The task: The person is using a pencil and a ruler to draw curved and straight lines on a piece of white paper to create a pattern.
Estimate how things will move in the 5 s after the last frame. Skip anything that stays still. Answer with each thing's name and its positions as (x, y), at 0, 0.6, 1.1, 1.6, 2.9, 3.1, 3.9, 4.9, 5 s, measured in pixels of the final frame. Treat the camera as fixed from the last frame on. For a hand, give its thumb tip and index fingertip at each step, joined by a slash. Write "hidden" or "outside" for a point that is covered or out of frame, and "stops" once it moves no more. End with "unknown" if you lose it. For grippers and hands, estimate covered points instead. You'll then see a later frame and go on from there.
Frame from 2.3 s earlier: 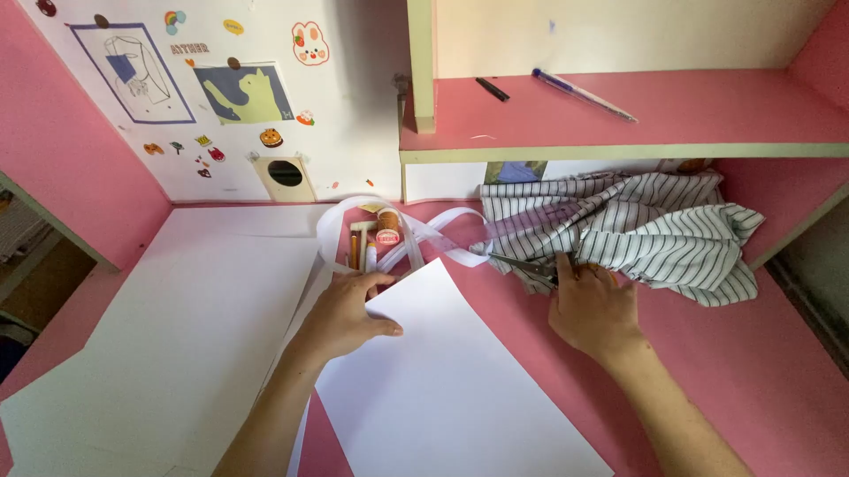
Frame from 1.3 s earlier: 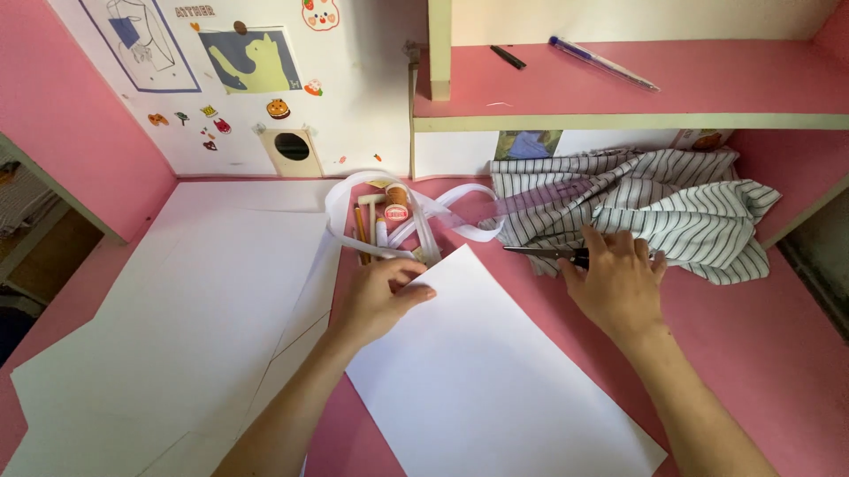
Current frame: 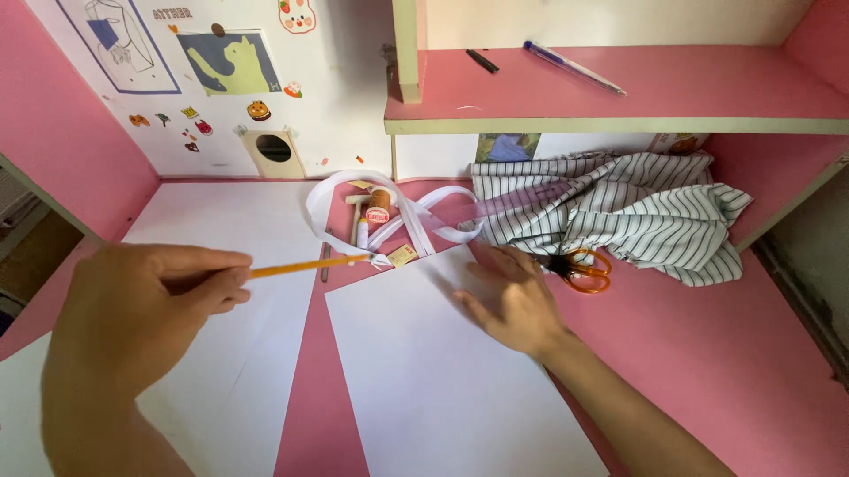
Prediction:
white paper sheet: (451, 378) (472, 364) stops
orange pencil: (295, 268) (545, 266) (545, 263) (542, 259) (499, 269) (495, 272) (510, 264) stops
left hand: (233, 270)/(250, 275) (380, 303)/(360, 274) (394, 315)/(380, 267) (403, 297)/(386, 283) (377, 279)/(377, 265) (375, 277)/(375, 264) (385, 321)/(381, 284) (403, 319)/(389, 273) (405, 322)/(389, 275)
right hand: (459, 294)/(468, 269) (545, 235)/(522, 265) (536, 242)/(529, 249) (531, 242)/(530, 247) (513, 240)/(502, 261) (491, 255)/(493, 267) (527, 242)/(497, 252) (544, 238)/(508, 252) (544, 237)/(508, 252)

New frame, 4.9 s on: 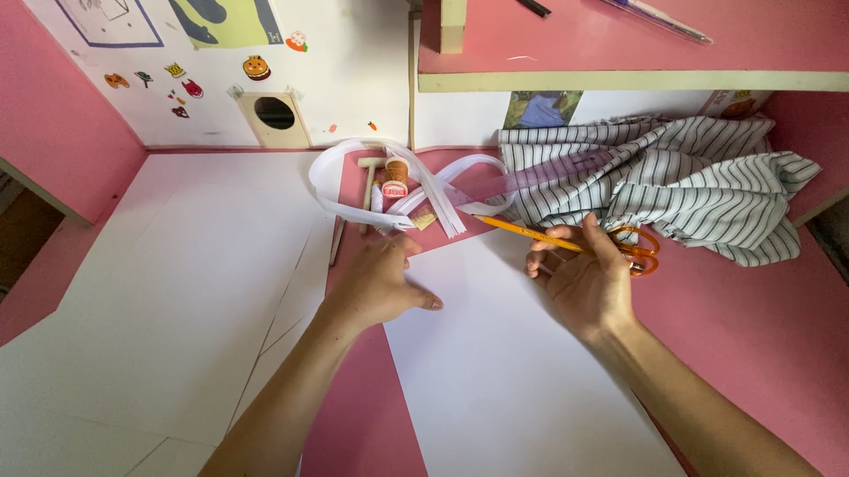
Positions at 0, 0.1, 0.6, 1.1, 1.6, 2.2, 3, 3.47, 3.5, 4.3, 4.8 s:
orange pencil: (557, 241) (558, 241) (559, 238) (577, 227) (600, 233) (567, 261) (635, 215) (636, 214) (637, 214) (628, 215) (620, 217)
translucent purple ruler: (539, 175) (539, 175) (539, 175) (539, 175) (546, 170) (452, 104) (463, 324) stops
long white zipper: (422, 178) (422, 178) (422, 178) (422, 178) (422, 178) (436, 178) (438, 187) stops
left hand: (435, 309)/(414, 256) (437, 312)/(414, 258) (434, 306)/(415, 251) (444, 257)/(429, 221) (510, 191)/(510, 181) (420, 160)/(420, 150) (445, 322)/(454, 318) (461, 324)/(467, 318) stops
right hand: (595, 217)/(552, 233) (596, 216)/(553, 232) (581, 222)/(552, 229) (597, 207)/(568, 218) (650, 206)/(582, 226) (538, 280)/(524, 258) (619, 217)/(604, 201) (626, 211)/(606, 207) (628, 210)/(608, 206) (622, 208)/(598, 204) (616, 207)/(592, 207)

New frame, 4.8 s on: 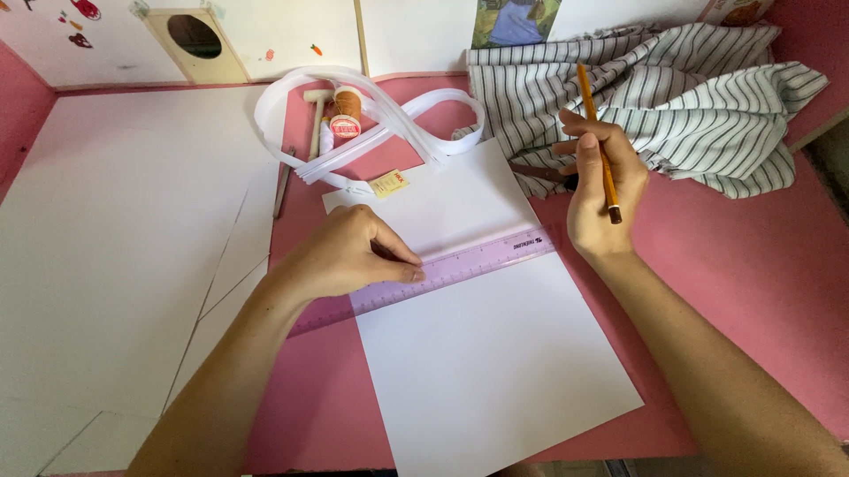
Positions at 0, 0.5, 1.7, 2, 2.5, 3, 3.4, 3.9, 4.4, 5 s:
orange pencil: (598, 143) (595, 156) (624, 174) (626, 229) (616, 231) (614, 231) (606, 233) stops
right hand: (593, 131)/(567, 133) (582, 125)/(553, 151) (598, 127)/(559, 149) (575, 249)/(561, 220) (567, 251)/(557, 226) (566, 248)/(555, 228) (559, 247)/(542, 222) stops

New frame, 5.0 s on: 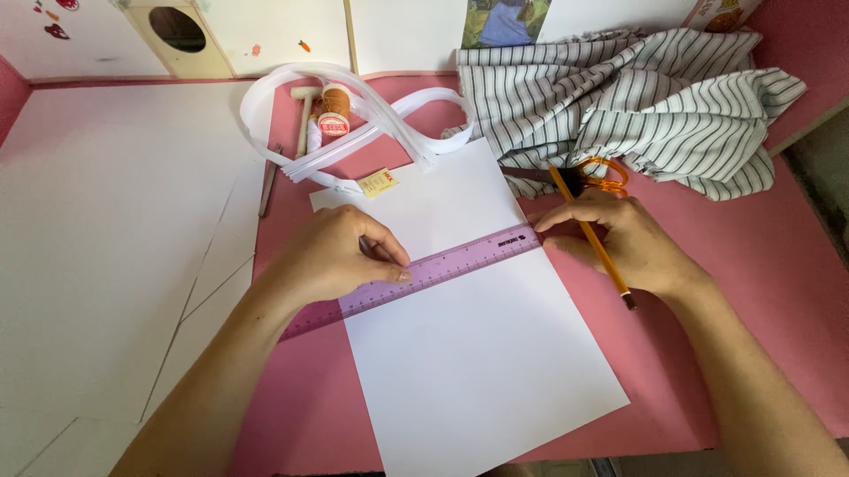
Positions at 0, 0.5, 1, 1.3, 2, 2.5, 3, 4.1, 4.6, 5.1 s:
white paper sheet: (456, 293) (456, 293) (456, 293) (456, 293) (456, 293) (456, 293) (456, 293) (456, 293) (456, 298) (485, 316)
orange pencil: (590, 235) (642, 199) (531, 276) (545, 253) (548, 244) (547, 243) (548, 242) (549, 237) (545, 237) (596, 237)
translucent purple ruler: (407, 280) (405, 280) (401, 282) (401, 282) (399, 282) (399, 282) (400, 280) (400, 280) (389, 231) (394, 240)
left hand: (401, 279)/(406, 271) (408, 279)/(405, 274) (397, 279)/(404, 271) (401, 279)/(405, 269) (399, 280)/(403, 270) (399, 279)/(403, 269) (400, 279)/(404, 269) (402, 286)/(403, 271) (375, 220)/(367, 187) (390, 265)/(358, 217)
right hand: (545, 244)/(532, 223) (653, 150)/(585, 136) (432, 258)/(432, 258) (428, 265)/(454, 278) (445, 262)/(463, 277) (446, 261)/(466, 278) (448, 261)/(467, 278) (446, 257)/(463, 275) (450, 230)/(456, 268) (493, 222)/(484, 267)

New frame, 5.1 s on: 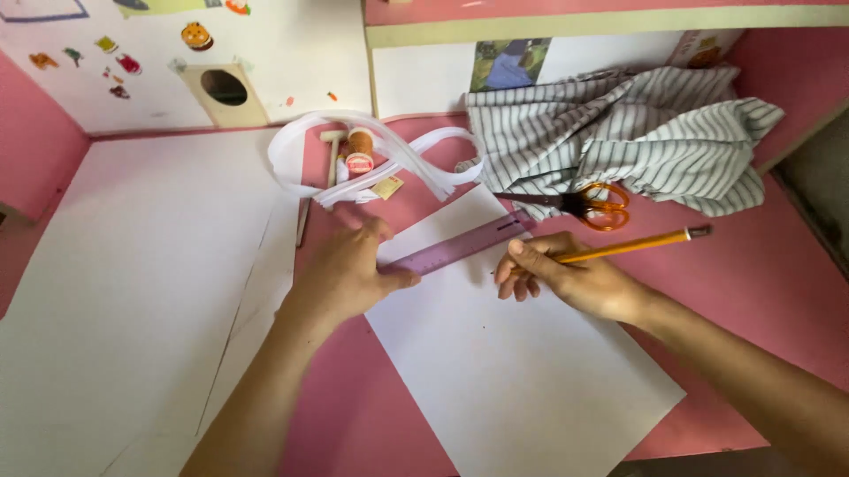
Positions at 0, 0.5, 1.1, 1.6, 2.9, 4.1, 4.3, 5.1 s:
white paper sheet: (504, 331) (526, 353) (551, 333) (554, 321) stops
orange pencil: (601, 252) (577, 276) (583, 225) (603, 218) (597, 211) (597, 212) (595, 213) (532, 248)
translucent purple ruler: (418, 262) (429, 294) (426, 332) (421, 323) (411, 322) stops
left hand: (416, 285)/(384, 244) (430, 309)/(388, 313) (452, 321)/(467, 236) (428, 360)/(449, 240) (415, 369)/(438, 236) (408, 378)/(436, 237) stops
right hand: (508, 243)/(502, 283) (529, 211)/(511, 219) (513, 185)/(492, 200) (538, 172)/(497, 203) (542, 165)/(500, 196) (540, 166)/(499, 198) (542, 165)/(500, 191) (452, 255)/(482, 272)

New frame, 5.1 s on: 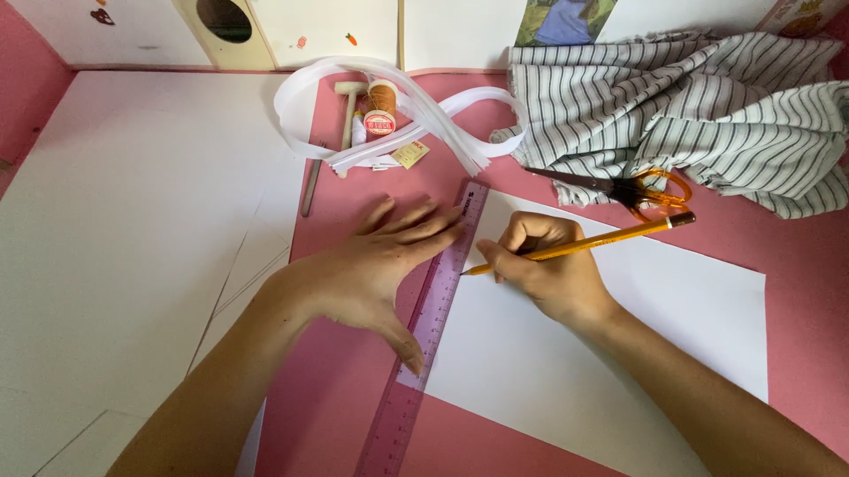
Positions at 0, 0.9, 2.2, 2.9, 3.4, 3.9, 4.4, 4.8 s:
orange pencil: (578, 245) (582, 227) (573, 241) (573, 241) (572, 240) (574, 240) (613, 217) (661, 188)
right hand: (480, 243)/(515, 267) (495, 234)/(533, 250) (476, 246)/(513, 269) (477, 246)/(515, 267) (475, 246)/(514, 268) (480, 247)/(520, 265) (521, 195)/(549, 225) (582, 154)/(601, 187)

